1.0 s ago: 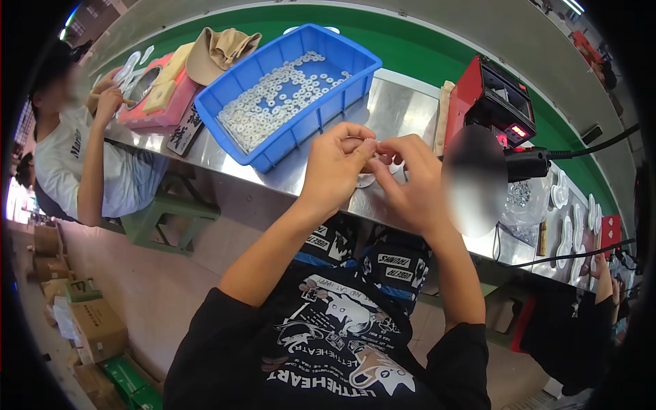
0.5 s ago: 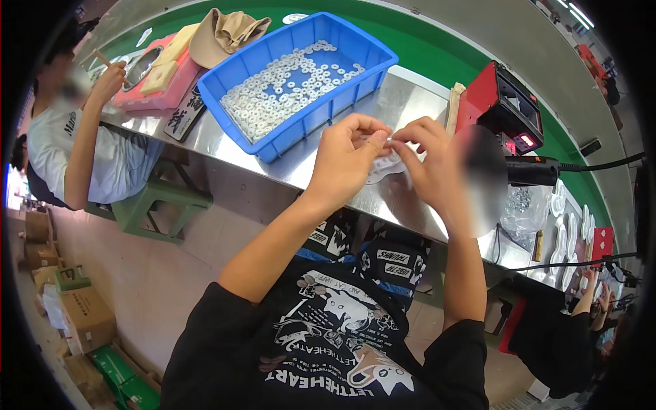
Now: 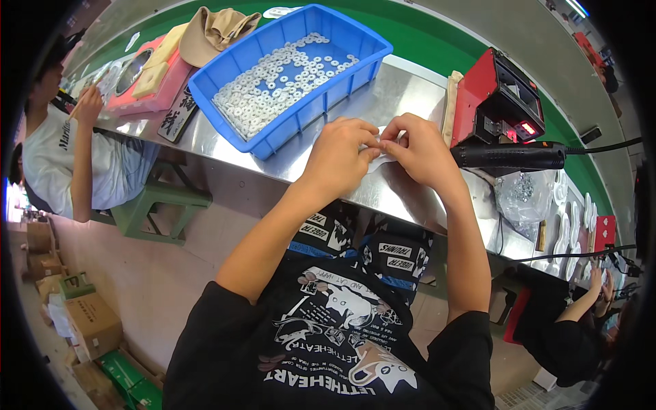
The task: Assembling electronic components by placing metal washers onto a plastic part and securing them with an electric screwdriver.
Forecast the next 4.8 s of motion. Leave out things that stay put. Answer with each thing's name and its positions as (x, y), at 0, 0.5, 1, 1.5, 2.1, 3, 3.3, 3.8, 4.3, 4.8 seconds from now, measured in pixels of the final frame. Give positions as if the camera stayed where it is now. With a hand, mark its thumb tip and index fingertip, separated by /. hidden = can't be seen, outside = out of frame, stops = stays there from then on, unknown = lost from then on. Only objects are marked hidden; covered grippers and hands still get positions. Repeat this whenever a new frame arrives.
white plastic part: (380, 158) (381, 151) (386, 153) (417, 170) (426, 174) (417, 171) (414, 173) (415, 175) (422, 171) (421, 171)
black electric screwdriver: (509, 157) (509, 157) (514, 166) (591, 154) (574, 142) (533, 146) (508, 131) (496, 125) (570, 135) (550, 146)
left hand: (375, 151)/(378, 147) (375, 150)/(376, 134) (363, 154)/(370, 138) (387, 164)/(397, 156) (395, 166)/(403, 160) (406, 187)/(406, 157) stops
right hand: (386, 144)/(391, 140) (494, 184)/(504, 183) (490, 150)/(510, 148) (584, 121)/(595, 110) (571, 112)/(576, 98) (481, 132)/(493, 97) (462, 123)/(474, 93) (436, 134)/(444, 107) (568, 102)/(575, 84) (533, 117)/(540, 100)

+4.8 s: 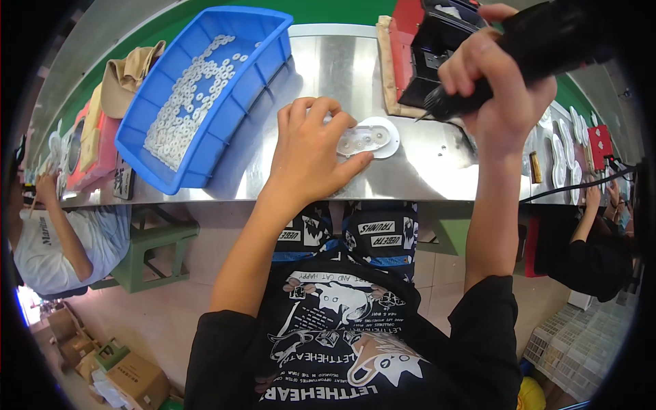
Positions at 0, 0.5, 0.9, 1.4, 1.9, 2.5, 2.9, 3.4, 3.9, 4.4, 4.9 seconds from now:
white plastic part: (367, 138) (365, 144) (368, 145) (375, 145) (371, 149) (354, 145) (352, 131) (327, 13) stops
black electric screwdriver: (512, 59) (438, 57) (439, 58) (438, 67) (413, 63) (440, 53) (479, 200) (491, 195) (473, 176) (479, 172) (504, 196)
left hand: (362, 155)/(348, 128) (367, 157)/(352, 120) (367, 156)/(351, 126) (368, 157)/(355, 124) (370, 158)/(350, 129) (365, 160)/(353, 127) (356, 161)/(350, 130) (362, 134)/(358, 109) (364, 138)/(359, 114) (373, 143)/(369, 119) (373, 120)/(303, 38)
right hand: (477, 28)/(481, 7) (379, 69)/(383, 29) (394, 64)/(390, 25) (423, 59)/(410, 19) (355, 104)/(359, 58) (373, 96)/(378, 39) (439, 223)/(451, 189) (460, 207)/(473, 181) (443, 191)/(459, 162) (445, 184)/(460, 155) (483, 204)/(494, 169)

